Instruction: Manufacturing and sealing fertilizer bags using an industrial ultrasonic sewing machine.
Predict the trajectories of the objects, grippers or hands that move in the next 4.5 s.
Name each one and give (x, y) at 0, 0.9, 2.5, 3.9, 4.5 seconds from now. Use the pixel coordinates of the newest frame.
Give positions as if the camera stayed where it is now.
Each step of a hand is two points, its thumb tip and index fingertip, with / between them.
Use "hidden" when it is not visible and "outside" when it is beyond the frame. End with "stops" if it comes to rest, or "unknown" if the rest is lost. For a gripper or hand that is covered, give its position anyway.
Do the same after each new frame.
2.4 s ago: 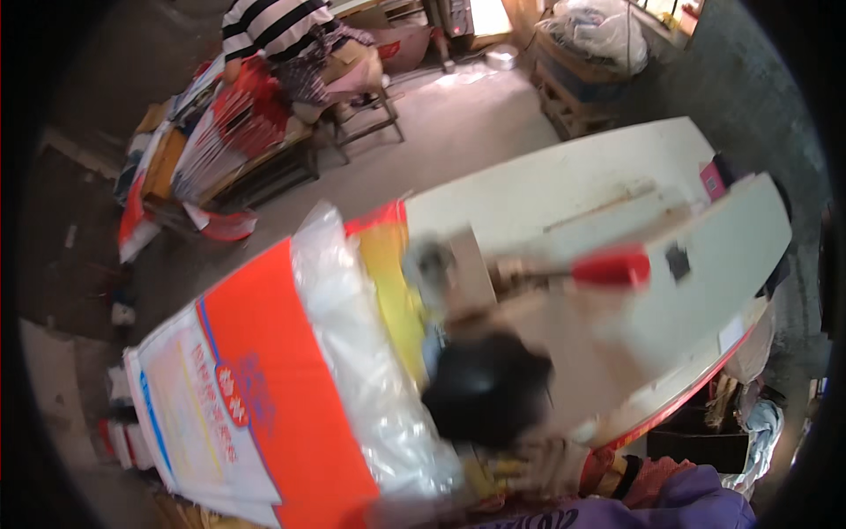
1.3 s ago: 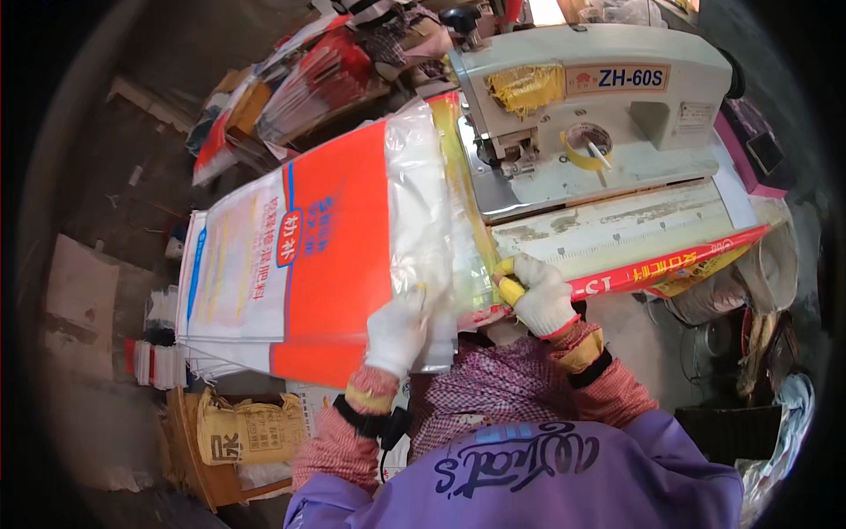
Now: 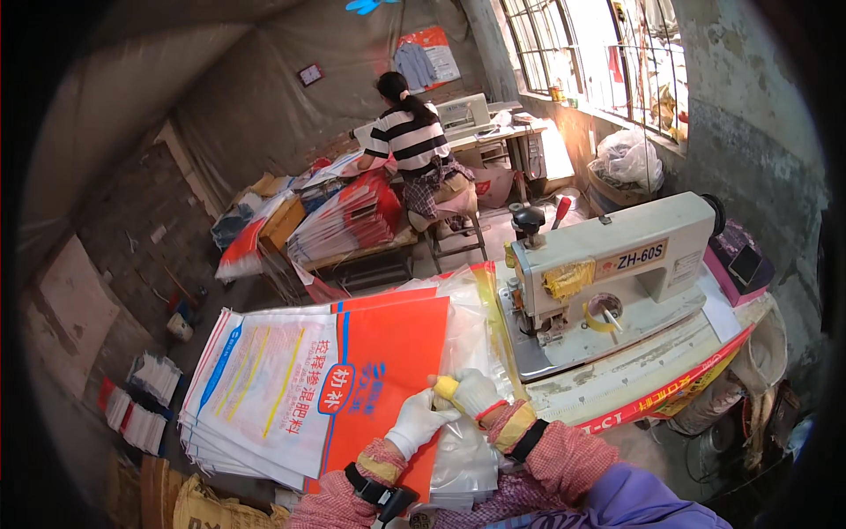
orange and white fertilizer bag with clear liner: (341, 384) (351, 404) (383, 417) (383, 427) (376, 424)
left hand: (455, 411)/(444, 402) (301, 374)/(302, 370) (448, 223)/(441, 217) (457, 236)/(460, 228) (434, 214)/(443, 200)
right hand: (438, 382)/(445, 389) (453, 348)/(449, 346) (516, 462)/(515, 465) (543, 400)/(548, 390) (494, 409)/(497, 405)

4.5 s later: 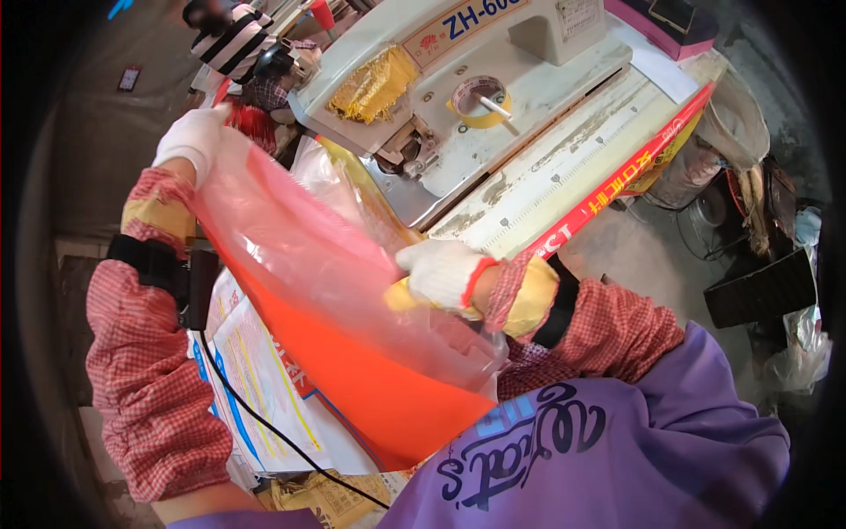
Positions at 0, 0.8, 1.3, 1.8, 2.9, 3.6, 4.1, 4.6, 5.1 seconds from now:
orange and white fertilizer bag with clear liner: (337, 337) (396, 322) (391, 321) (381, 281) (357, 263) (356, 240) (366, 204) (339, 284) (328, 240)
left hand: (219, 125)/(226, 102) (364, 160)/(368, 158) (364, 170)/(364, 167) (322, 132)/(322, 127) (428, 258)/(432, 269) (437, 288)/(390, 272) (475, 297)/(444, 308) (400, 205)/(390, 204) (405, 422)/(363, 406)
right hand: (393, 290)/(403, 276) (517, 300)/(512, 284) (525, 300)/(507, 266) (454, 254)/(457, 253) (433, 212)/(421, 202) (426, 207)/(421, 199) (422, 210)/(416, 203) (415, 205)/(416, 201) (431, 212)/(429, 204)

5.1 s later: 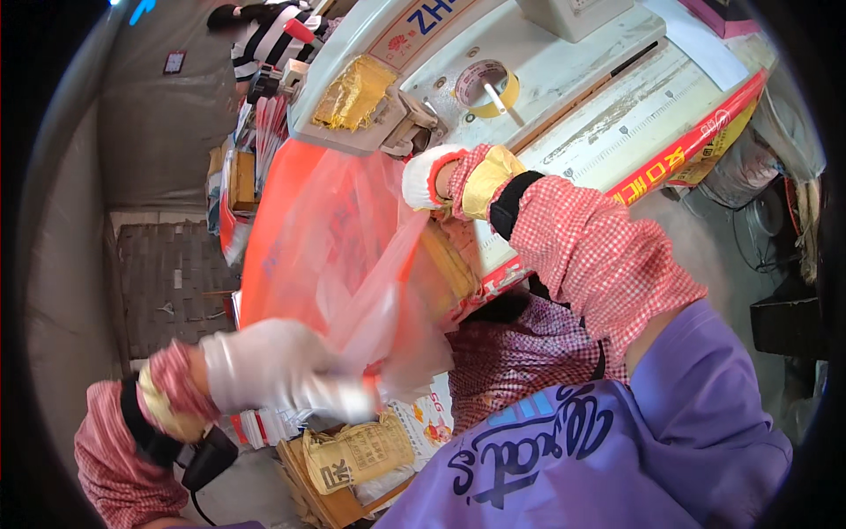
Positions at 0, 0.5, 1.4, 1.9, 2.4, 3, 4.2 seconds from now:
orange and white fertilizer bag with clear liner: (324, 245) (343, 261) (335, 234) (316, 261) (330, 243) (324, 229) (324, 250)
left hand: (358, 409)/(336, 389) (453, 411)/(450, 406) (468, 373)/(465, 368) (432, 380)/(424, 371) (437, 364)/(432, 359) (467, 366)/(465, 347) (380, 351)/(383, 340)
right hand: (439, 205)/(439, 196) (465, 374)/(464, 366) (428, 204)/(436, 200) (465, 161)/(474, 164) (444, 253)/(426, 258) (439, 193)/(444, 225) (440, 220)/(424, 185)

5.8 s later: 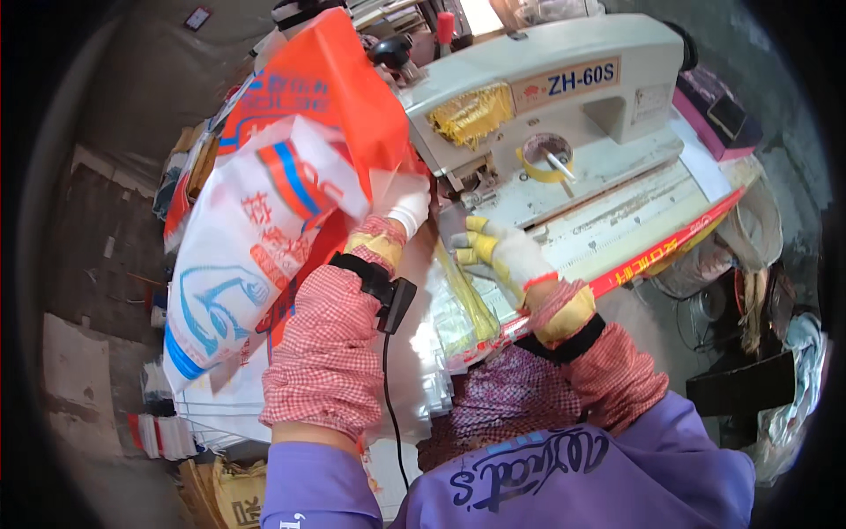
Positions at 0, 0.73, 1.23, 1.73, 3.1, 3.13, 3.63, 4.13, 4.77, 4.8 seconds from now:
orange and white fertilizer bag with clear liner: (284, 185) (261, 255) (282, 270) (334, 294) (353, 301) (353, 301) (353, 301) (353, 307) (358, 314) (358, 315)
white pen: (559, 165) (559, 165) (559, 165) (559, 165) (504, 386) (478, 399) (432, 332) (485, 295) (466, 298) (466, 298)
left hand: (443, 204)/(437, 205) (199, 253)/(177, 215) (200, 343)/(200, 336) (229, 440)/(221, 433) (450, 420)/(426, 377) (454, 419)/(431, 381) (457, 374)/(432, 330) (456, 346)/(439, 325) stops
right hand: (484, 241)/(478, 226) (426, 216)/(421, 209) (463, 265)/(456, 225) (509, 297)/(497, 275) (572, 334)/(555, 335) (545, 360)/(534, 349) (447, 329)/(443, 317) (466, 306)/(473, 301) (460, 310)/(465, 299) (460, 309)/(465, 299)

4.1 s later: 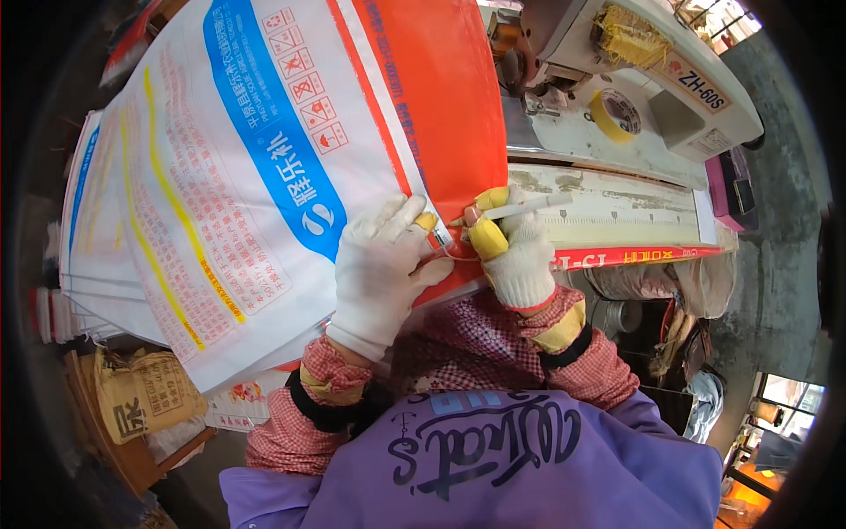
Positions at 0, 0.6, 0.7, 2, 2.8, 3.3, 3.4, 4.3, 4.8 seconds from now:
orange and white fertilizer bag with clear liner: (311, 165) (313, 179) (313, 179) (344, 150) (213, 207) (216, 212) (210, 208) (236, 350) (239, 306)
white pen: (516, 209) (490, 202) (490, 202) hidden (644, 135) stops
left hand: (442, 261)/(429, 226) (446, 259)/(431, 216) (446, 259)/(430, 217) (237, 355)/(213, 306) (80, 322)/(84, 319) (204, 321)/(151, 308) (239, 363)/(226, 350) (337, 498)/(329, 474) (248, 466)/(253, 431)
right hand: (470, 212)/(478, 209) (458, 214)/(470, 203) (458, 214)/(470, 203) (628, 114)/(620, 102) (410, 417)/(394, 380) (378, 207)/(385, 210) (398, 185)/(395, 172) (471, 280)/(447, 265) (469, 412)/(445, 394)

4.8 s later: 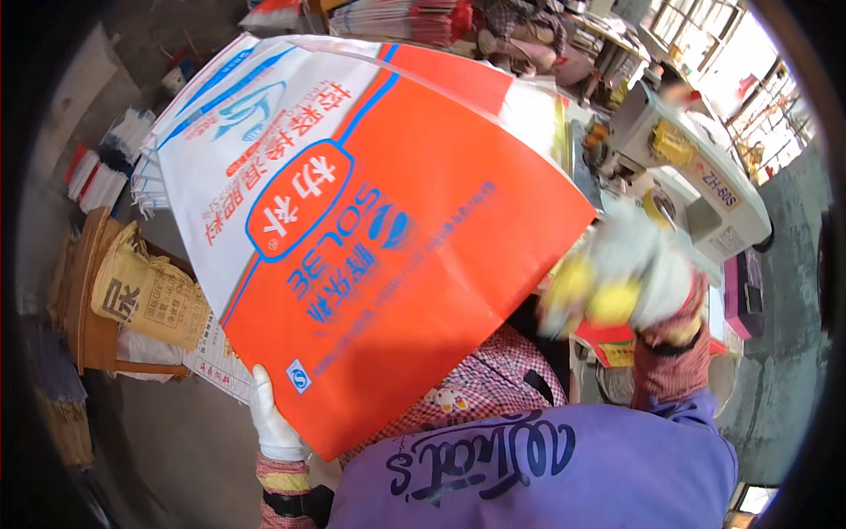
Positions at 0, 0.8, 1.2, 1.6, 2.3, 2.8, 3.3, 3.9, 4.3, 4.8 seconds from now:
orange and white fertilizer bag with clear liner: (344, 231) (342, 224) (351, 194) (344, 194) (345, 177) (360, 193) (337, 214) (265, 335) (293, 332) (306, 329)
left hand: (257, 370)/(279, 346) (264, 362)/(269, 350) (263, 315)/(271, 316) (314, 341)/(323, 333) (313, 344)/(325, 347) (288, 348)/(300, 331) (322, 362)/(319, 372) (331, 421)/(332, 427) (344, 399)/(346, 406) (338, 399)/(339, 405)
right hand: (570, 278)/(553, 271) (562, 271)/(542, 230) (530, 223)/(520, 207) (571, 190)/(557, 173) (585, 186)/(591, 158) (582, 182)/(574, 132) (507, 275)/(501, 241) (360, 296)/(350, 292) (385, 304)/(383, 292) (395, 322)/(385, 310)

